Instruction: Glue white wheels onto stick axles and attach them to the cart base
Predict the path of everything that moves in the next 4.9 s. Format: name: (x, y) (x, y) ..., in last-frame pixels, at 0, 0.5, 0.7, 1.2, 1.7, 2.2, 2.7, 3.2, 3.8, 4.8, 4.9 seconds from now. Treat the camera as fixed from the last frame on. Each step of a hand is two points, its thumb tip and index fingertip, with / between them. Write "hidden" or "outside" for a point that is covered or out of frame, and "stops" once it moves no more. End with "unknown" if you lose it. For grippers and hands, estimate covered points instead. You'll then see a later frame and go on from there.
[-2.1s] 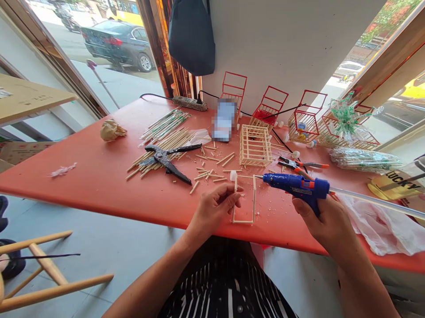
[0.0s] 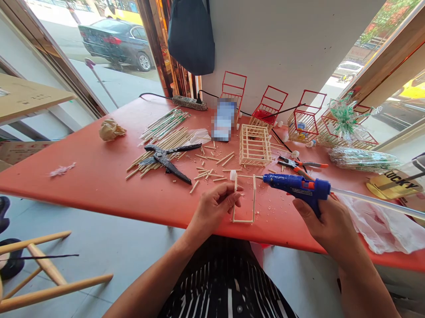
blue hot glue gun: (303, 188) (302, 186) (302, 185) (302, 184) (302, 188) (299, 186) (303, 185) (307, 190) (329, 192) (370, 174) (359, 174)
right hand: (294, 197)/(307, 213) (293, 195)/(306, 212) (293, 194)/(305, 210) (294, 193)/(307, 209) (294, 197)/(311, 215) (289, 194)/(305, 210) (293, 193)/(307, 210) (294, 201)/(294, 207) (308, 201)/(301, 202) (385, 182)/(358, 177) unknown

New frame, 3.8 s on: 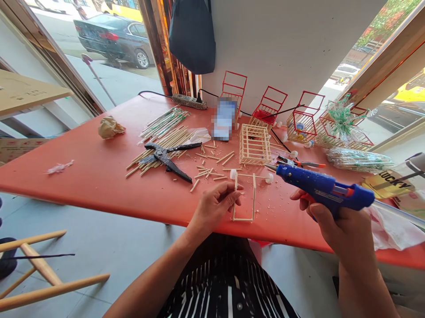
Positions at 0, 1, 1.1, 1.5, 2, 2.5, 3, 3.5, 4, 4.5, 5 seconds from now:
blue hot glue gun: (327, 191) (365, 174) (355, 173) (326, 172) (323, 171) stops
U-shaped wooden stick frame: (244, 199) (244, 200) (244, 200) (244, 200) (245, 201) (245, 201) (251, 202) stops
left hand: (244, 191)/(243, 190) (240, 193)/(242, 191) (240, 194)/(242, 191) (242, 193)/(242, 191) (241, 193)/(242, 191) (245, 194)/(243, 191) (252, 192)/(248, 194) (259, 194)/(250, 198) (255, 194)/(248, 198) (253, 193)/(248, 198) (251, 193)/(247, 197)
right hand: (307, 199)/(300, 200) (380, 181)/(355, 176) unknown

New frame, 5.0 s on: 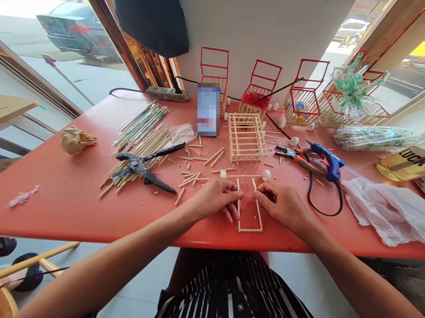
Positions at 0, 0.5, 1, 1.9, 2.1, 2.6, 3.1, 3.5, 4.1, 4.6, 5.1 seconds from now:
U-shaped wooden stick frame: (248, 206) (247, 204) (248, 204) (247, 204) (247, 204) (246, 204) (247, 204) (248, 204) (251, 201) (256, 201) (258, 204)
stick axle with two white wheels: (245, 176) (245, 176) (245, 176) (245, 176) (244, 176) (244, 176) (245, 176) (246, 175) (251, 171) (258, 174) (258, 173)
left hand: (247, 196)/(242, 201) (247, 194)/(242, 199) (245, 192)/(242, 200) (229, 180)/(229, 175) (230, 181)/(230, 176) (232, 179)/(230, 181) (232, 178)/(230, 183) (233, 178)/(231, 180) (236, 176)/(230, 179) (241, 181)/(238, 183) (243, 181)/(243, 177)
right hand: (255, 192)/(259, 201) (255, 191)/(258, 200) (255, 191)/(258, 199) (255, 190)/(259, 200) (255, 191)/(259, 200) (254, 191)/(257, 200) (254, 191)/(257, 200) (255, 192)/(259, 200) (260, 193)/(259, 198) (258, 196)/(260, 199) (262, 195)/(252, 195)

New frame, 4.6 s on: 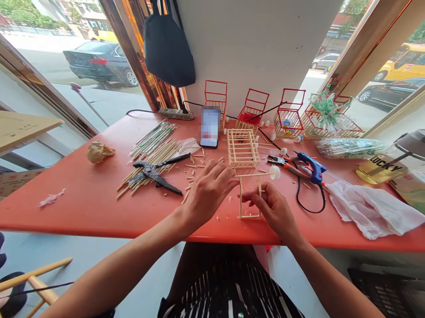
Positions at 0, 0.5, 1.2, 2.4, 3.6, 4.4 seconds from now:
U-shaped wooden stick frame: (250, 197) (251, 199) (255, 195) (250, 202) (248, 206) (249, 208)
stick axle with two white wheels: (250, 175) (251, 174) (256, 171) (249, 176) (245, 180) (244, 181)
left hand: (237, 180)/(234, 181) (238, 181)/(238, 177) (236, 185)/(236, 182) (247, 185)/(244, 189) (243, 193)/(239, 196) (244, 194)/(240, 197)
right hand: (250, 192)/(253, 196) (254, 191)/(247, 193) (258, 189)/(251, 190) (254, 190)/(244, 197) (254, 194)/(245, 202) (254, 196)/(252, 203)

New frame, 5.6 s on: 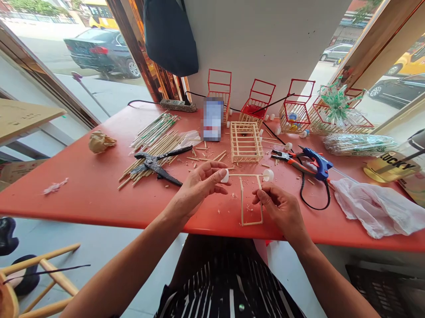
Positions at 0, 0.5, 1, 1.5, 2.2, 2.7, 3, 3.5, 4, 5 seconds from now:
U-shaped wooden stick frame: (251, 201) (251, 202) (251, 203) (250, 203) (255, 192) (257, 193) (257, 195) (254, 196) stops
stick axle with two white wheels: (246, 175) (246, 175) (245, 176) (244, 176) (257, 168) (259, 170) (260, 172) (257, 173) stops
left hand: (230, 170)/(227, 169) (231, 173)/(227, 173) (230, 175)/(226, 174) (227, 176)/(225, 175) (240, 182)/(241, 179) (252, 179)/(255, 185) (251, 182)/(255, 185) (250, 181)/(253, 185) (248, 182)/(252, 186) (230, 192)/(235, 188)
right hand: (257, 190)/(255, 200) (256, 190)/(254, 198) (257, 189)/(253, 196) (256, 188)/(252, 195) (263, 186)/(258, 191) stops

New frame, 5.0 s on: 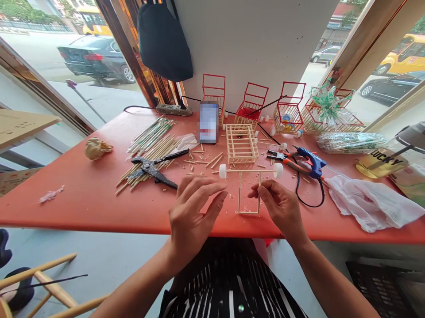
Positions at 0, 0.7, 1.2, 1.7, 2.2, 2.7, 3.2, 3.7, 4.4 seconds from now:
U-shaped wooden stick frame: (250, 193) (248, 195) (249, 197) (250, 198) (253, 198) (253, 197) (253, 200) (253, 203) (252, 204)
stick axle with two white wheels: (250, 171) (251, 172) (251, 172) (252, 173) (253, 175) (252, 174) (249, 174) (247, 179) (247, 181)
left hand: (226, 193)/(231, 188) (250, 171)/(251, 175) (251, 172)/(251, 175) (249, 172)/(252, 177) (250, 174)/(253, 179) (250, 174)/(254, 176) (228, 178)/(234, 168) (226, 183)/(234, 178) (232, 207)/(239, 204)
right hand: (259, 187)/(255, 193) (257, 186)/(252, 193) (256, 185)/(252, 195) (257, 186)/(254, 196) (259, 187)/(254, 195) (258, 187)/(254, 195) (258, 183)/(253, 191) (257, 186)/(255, 195) (261, 224)/(264, 212)

